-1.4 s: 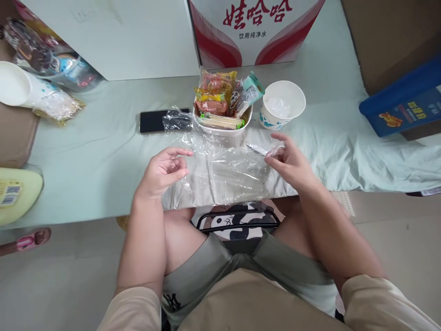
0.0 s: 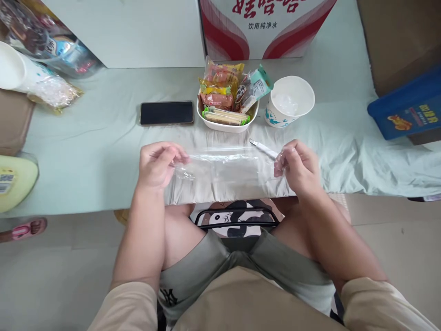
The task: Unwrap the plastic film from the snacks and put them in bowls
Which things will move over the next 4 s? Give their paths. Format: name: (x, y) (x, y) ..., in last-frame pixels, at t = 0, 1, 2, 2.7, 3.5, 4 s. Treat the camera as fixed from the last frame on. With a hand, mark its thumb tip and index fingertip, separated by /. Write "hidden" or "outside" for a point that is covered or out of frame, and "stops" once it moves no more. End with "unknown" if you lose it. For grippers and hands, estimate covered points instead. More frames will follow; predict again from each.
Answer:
clear plastic film sheet: (227, 167) (230, 174) (231, 176) (232, 167) (244, 169) (305, 95)
left hand: (175, 145)/(176, 158) (183, 144)/(225, 144) (224, 167)/(223, 161) (223, 161)/(225, 155) (243, 178)/(239, 155) (212, 145)/(209, 135)
right hand: (284, 146)/(280, 160) (234, 174)/(240, 178) (239, 171)/(246, 150) (250, 164)/(244, 162) (245, 171)/(245, 171) (302, 113)/(306, 114)

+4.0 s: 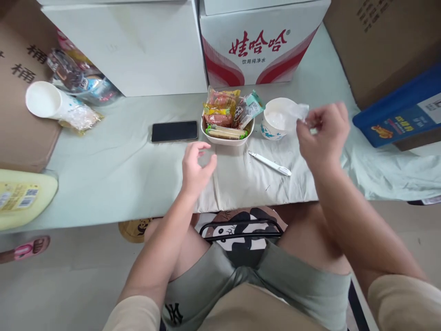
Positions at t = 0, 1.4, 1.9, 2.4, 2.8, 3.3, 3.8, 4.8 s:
clear plastic film sheet: (293, 112) (332, 114) stops
white bowl filled with snacks: (228, 121) (228, 121) (274, 80) (312, 45) stops
clear plastic bowl: (93, 88) (93, 88) (93, 88) (93, 88) (93, 88) (93, 92) (94, 112) (183, 41)
bunch of film-wrapped snacks: (74, 74) (74, 74) (74, 74) (74, 74) (74, 74) (75, 76) (77, 102) (111, 129)
left hand: (215, 158)/(212, 149) (277, 107)/(279, 111) (260, 133)/(261, 126) (260, 134)/(260, 131) (236, 164)/(236, 172) (215, 176)/(214, 178) (218, 175)/(220, 182) (220, 172)/(218, 184)
right hand: (292, 127)/(295, 128) (356, 102)/(348, 107) unknown

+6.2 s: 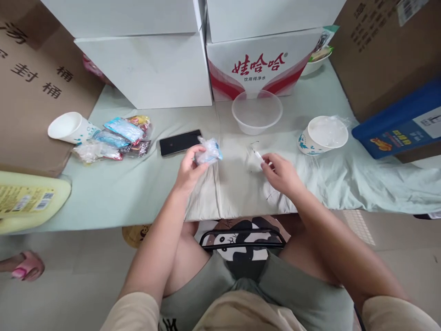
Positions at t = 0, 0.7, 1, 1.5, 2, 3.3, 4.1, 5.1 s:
small blue snack packet: (209, 152) (224, 159) (216, 154) (232, 166) (241, 166) (234, 170) (263, 161) (252, 125)
crinkled clear plastic film: (207, 150) (226, 158) (216, 152) (224, 162) (232, 165) (229, 181) (225, 171) (224, 177)
white utility knife: (263, 160) (242, 161) (263, 156) (266, 158) stops
left hand: (208, 161)/(206, 152) (225, 167)/(219, 148) (221, 165)/(212, 147) (214, 153)/(212, 155) (203, 165)/(207, 154) (201, 169)/(203, 172) (211, 152)/(209, 160) (205, 152)/(208, 158)
right hand: (261, 164)/(259, 163) (246, 163)/(240, 162) (266, 157)/(264, 154) (243, 171)/(241, 171) (273, 157)/(266, 158) (259, 184)/(264, 198) (255, 175)/(253, 150) (253, 188)/(253, 192)

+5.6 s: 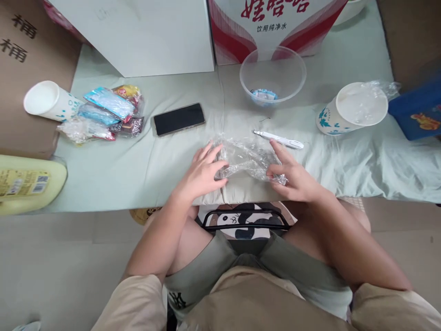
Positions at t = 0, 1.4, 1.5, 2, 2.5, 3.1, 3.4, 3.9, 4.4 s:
crinkled clear plastic film: (247, 160) (241, 147) (243, 146) (238, 157) (239, 157) (234, 156) (240, 151) (237, 153) (238, 156)
left hand: (225, 179)/(227, 171) (193, 133)/(192, 141) (191, 130)/(193, 139) (194, 133)/(195, 141) (194, 132)/(195, 137) (192, 132)/(193, 138) (195, 133)/(193, 139) (195, 134)/(194, 140) (203, 137)/(202, 143)
right hand: (271, 183)/(270, 182) (283, 143)/(283, 153) (288, 142)/(283, 157) (271, 161)/(276, 160) (282, 152)/(280, 161) (269, 181)/(276, 189) (290, 153)/(288, 170) (289, 164)/(294, 180) (277, 156)/(276, 139)

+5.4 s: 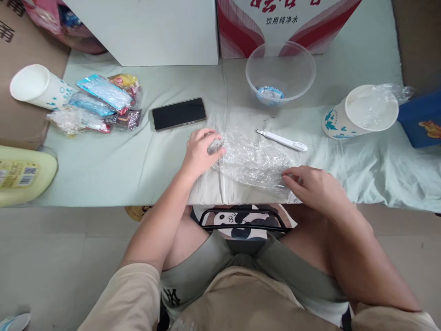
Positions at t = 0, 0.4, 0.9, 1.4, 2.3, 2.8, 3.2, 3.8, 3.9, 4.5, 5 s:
crinkled clear plastic film: (252, 161) (247, 158) (247, 158) (247, 178) (245, 182) (249, 182) (249, 158) (252, 147) (258, 145) (250, 164) (255, 145)
left hand: (222, 150)/(221, 141) (219, 144)/(216, 140) (212, 141)/(206, 136) (240, 174)/(228, 164) (232, 159)/(227, 149) (238, 165)/(229, 152) (212, 130)/(224, 123) (238, 150)/(239, 146) (235, 150)/(233, 145) (232, 154)/(228, 147) (246, 159)/(242, 141)
right hand: (287, 177)/(284, 180) (286, 183)/(282, 176) (301, 159)/(300, 154) (244, 190)/(232, 146) (257, 167)/(252, 162) (250, 174)/(252, 143) (252, 162)/(257, 162) (261, 149)/(254, 148) (268, 148)/(260, 152) (277, 137)/(268, 126) (271, 141)/(268, 138)

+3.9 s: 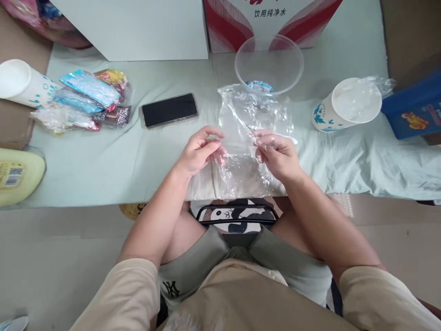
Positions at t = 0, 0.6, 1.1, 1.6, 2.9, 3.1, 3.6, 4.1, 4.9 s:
crinkled clear plastic film: (248, 140) (241, 159) (245, 139) (256, 133) (245, 137) (243, 138) (244, 145) (241, 143) (241, 150)
left hand: (225, 145)/(223, 140) (223, 149)/(219, 142) (235, 153)/(232, 136) (232, 153)/(230, 138) (227, 138)/(220, 137) (219, 131)/(210, 129) (232, 147)/(229, 141) (232, 152)/(230, 147) (225, 145)/(222, 143)
right hand: (257, 142)/(250, 146) (266, 131)/(258, 121) (260, 135)/(258, 132) (270, 129)/(271, 136) (256, 139)/(259, 145) (256, 138)/(259, 145) (260, 141)/(257, 142) (256, 145)/(252, 155) unknown

